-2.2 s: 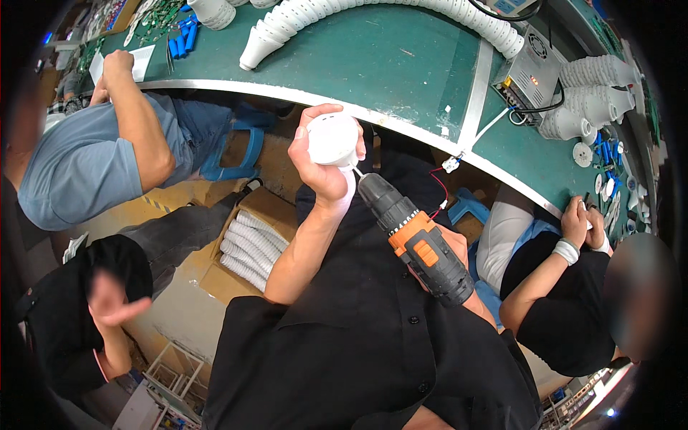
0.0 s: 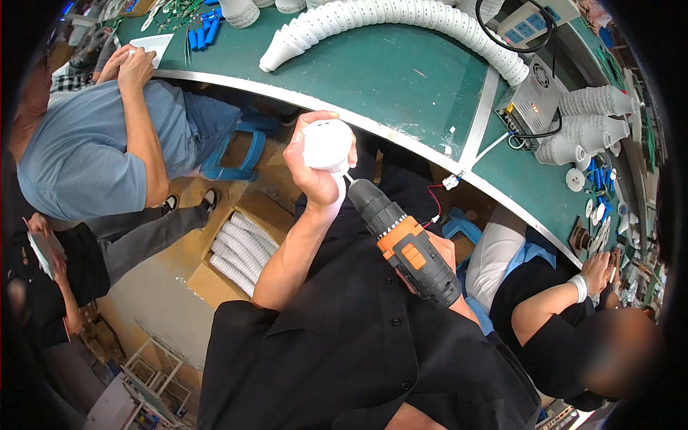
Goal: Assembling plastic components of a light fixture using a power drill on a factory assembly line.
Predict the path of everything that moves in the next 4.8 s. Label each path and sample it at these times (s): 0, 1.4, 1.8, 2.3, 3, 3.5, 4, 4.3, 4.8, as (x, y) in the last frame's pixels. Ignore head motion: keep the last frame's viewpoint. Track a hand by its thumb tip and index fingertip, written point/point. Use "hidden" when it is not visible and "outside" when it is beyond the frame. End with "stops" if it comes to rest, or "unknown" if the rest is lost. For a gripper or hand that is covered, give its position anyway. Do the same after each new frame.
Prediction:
white plastic lamp cone: (328, 146) (330, 147) (333, 147) (333, 151) (340, 153) (341, 151) (338, 148) stops
left hand: (295, 135)/(336, 116) (297, 134)/(339, 116) (300, 132)/(342, 117) (300, 137)/(343, 121) (308, 138)/(351, 125) (307, 134)/(351, 120) (305, 131)/(348, 118) unknown

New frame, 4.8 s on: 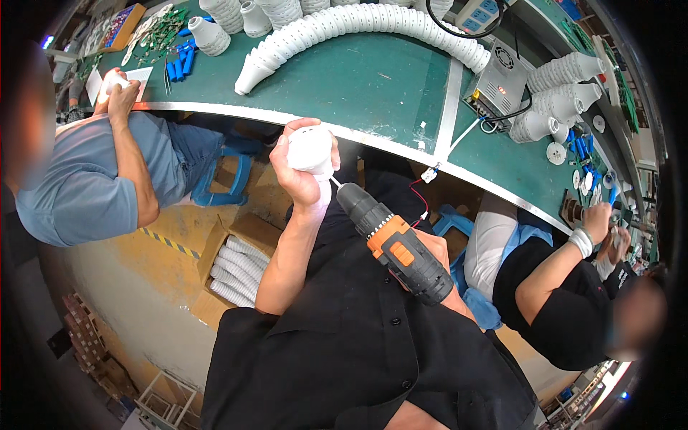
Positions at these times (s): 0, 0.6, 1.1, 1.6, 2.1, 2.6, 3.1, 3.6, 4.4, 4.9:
orange and black cordless drill: (394, 243) (423, 231) (417, 223) (419, 223) (396, 213) (409, 219) (428, 216) (418, 233) (402, 237) (404, 232)
white plastic lamp cone: (311, 150) (298, 142) (189, 22) (199, 21) stops
white plastic lamp cone: (247, 80) (247, 80) (247, 80) (247, 80) (242, 83) (237, 86) (258, 144) (319, 156) (331, 140) (336, 139)
left hand: (280, 138)/(318, 122) (264, 124)/(306, 113) (185, 2)/(175, 22) (205, 12)/(188, 19) (261, 73)/(243, 52) (255, 96)/(227, 76) (262, 130)/(266, 116) (288, 130)/(336, 126) (294, 125)/(335, 112) (302, 125)/(336, 111)
right hand: (392, 259)/(393, 242) (409, 249)/(412, 235) (405, 239)/(410, 230) (410, 239)/(416, 231) (381, 234)/(395, 203) (406, 244)/(409, 227) (413, 239)/(419, 227) (409, 250)/(412, 236) (400, 253)/(407, 238) (401, 252)/(405, 236)

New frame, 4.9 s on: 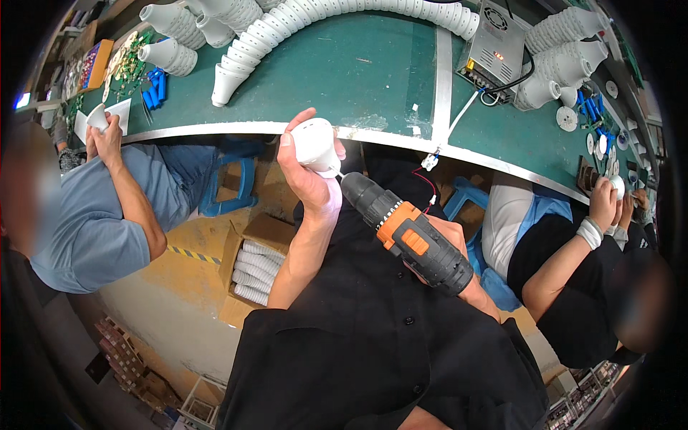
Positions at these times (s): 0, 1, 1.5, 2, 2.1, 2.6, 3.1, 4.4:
left hand: (279, 137)/(314, 112) (275, 147)/(313, 120) stops

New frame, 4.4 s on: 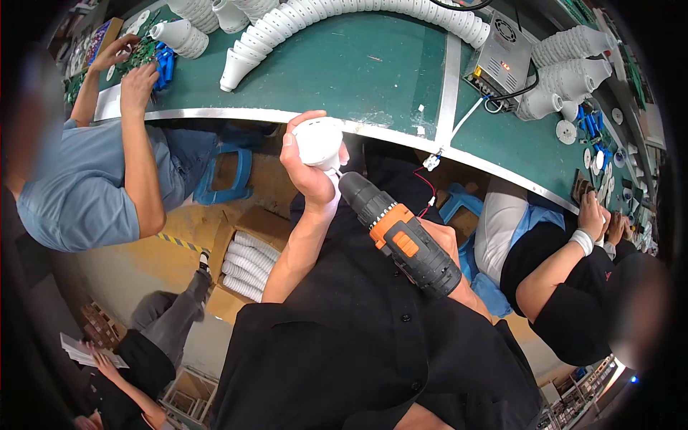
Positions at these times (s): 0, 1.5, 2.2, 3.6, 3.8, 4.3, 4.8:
orange and black cordless drill: (399, 233) (399, 237) (428, 211) (421, 191) (419, 206) (410, 214) (413, 207)
white plastic lamp cone: (319, 143) (321, 149) (262, 153) (140, 84) (161, 22) (165, 35) (166, 32)
left hand: (284, 135)/(324, 113) (285, 137)/(327, 116) (238, 138)/(267, 115) (173, 79)/(149, 65) (172, 41)/(157, 30) (171, 49)/(157, 34) (232, 72)/(204, 55)
right hand: (398, 251)/(403, 236) (400, 254)/(403, 239) (352, 189)/(350, 193) (407, 218)/(410, 217) (405, 231)/(407, 220) (406, 246)/(413, 221) (409, 237)/(419, 210)

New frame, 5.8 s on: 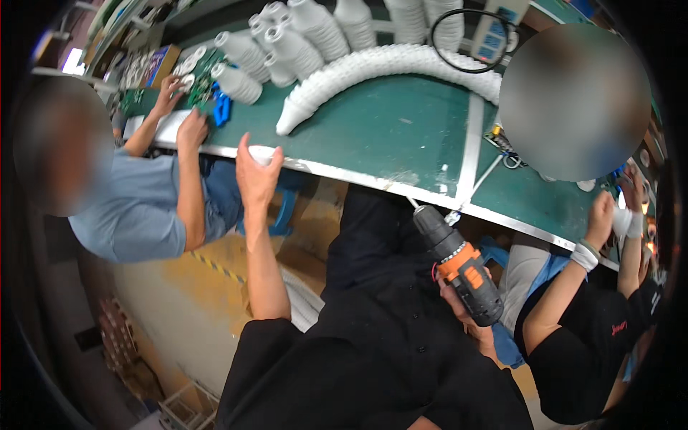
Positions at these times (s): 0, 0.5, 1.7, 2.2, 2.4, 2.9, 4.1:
orange and black cordless drill: (460, 266) (426, 280) (414, 277) (422, 285) (420, 290) stops
white plastic lamp cone: (261, 156) (338, 203) (346, 200) (344, 201) (344, 204) stops
left hand: (279, 149)/(255, 134) (325, 185)/(349, 177) (324, 184)/(348, 170) (317, 197)/(348, 174) (318, 202)/(347, 177) stops
right hand: (440, 285)/(446, 273) (418, 295)/(422, 281) (414, 293)/(418, 278) (417, 303)/(420, 287) stops

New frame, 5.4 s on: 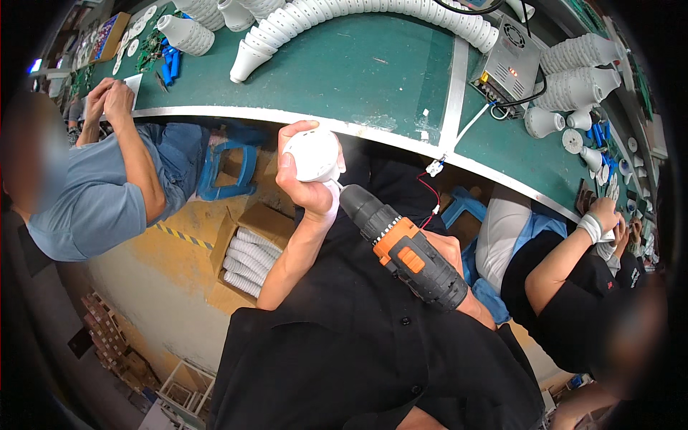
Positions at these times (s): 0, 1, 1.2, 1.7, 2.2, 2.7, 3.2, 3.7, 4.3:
orange and black cordless drill: (402, 245) (401, 242) (402, 243) (402, 244) (402, 247) (415, 248) (409, 241) (415, 235) (415, 236)
white plastic lamp cone: (314, 155) (323, 160) (324, 159) (317, 155) (313, 154) (297, 142) (187, 94) (190, 84) (194, 73)
left hand: (284, 154)/(315, 123) (294, 157)/(326, 129) (293, 155)/(325, 127) (288, 153)/(320, 125) (283, 152)/(316, 123) (265, 128)/(299, 110) (200, 71)/(186, 86) (224, 43)/(200, 38) (268, 73)/(235, 41)
right hand: (401, 262)/(406, 247) (400, 261)/(404, 244) (402, 262)/(404, 245) (402, 262)/(405, 245) (401, 264)/(405, 247) (407, 262)/(409, 248) (405, 253)/(406, 241) stops

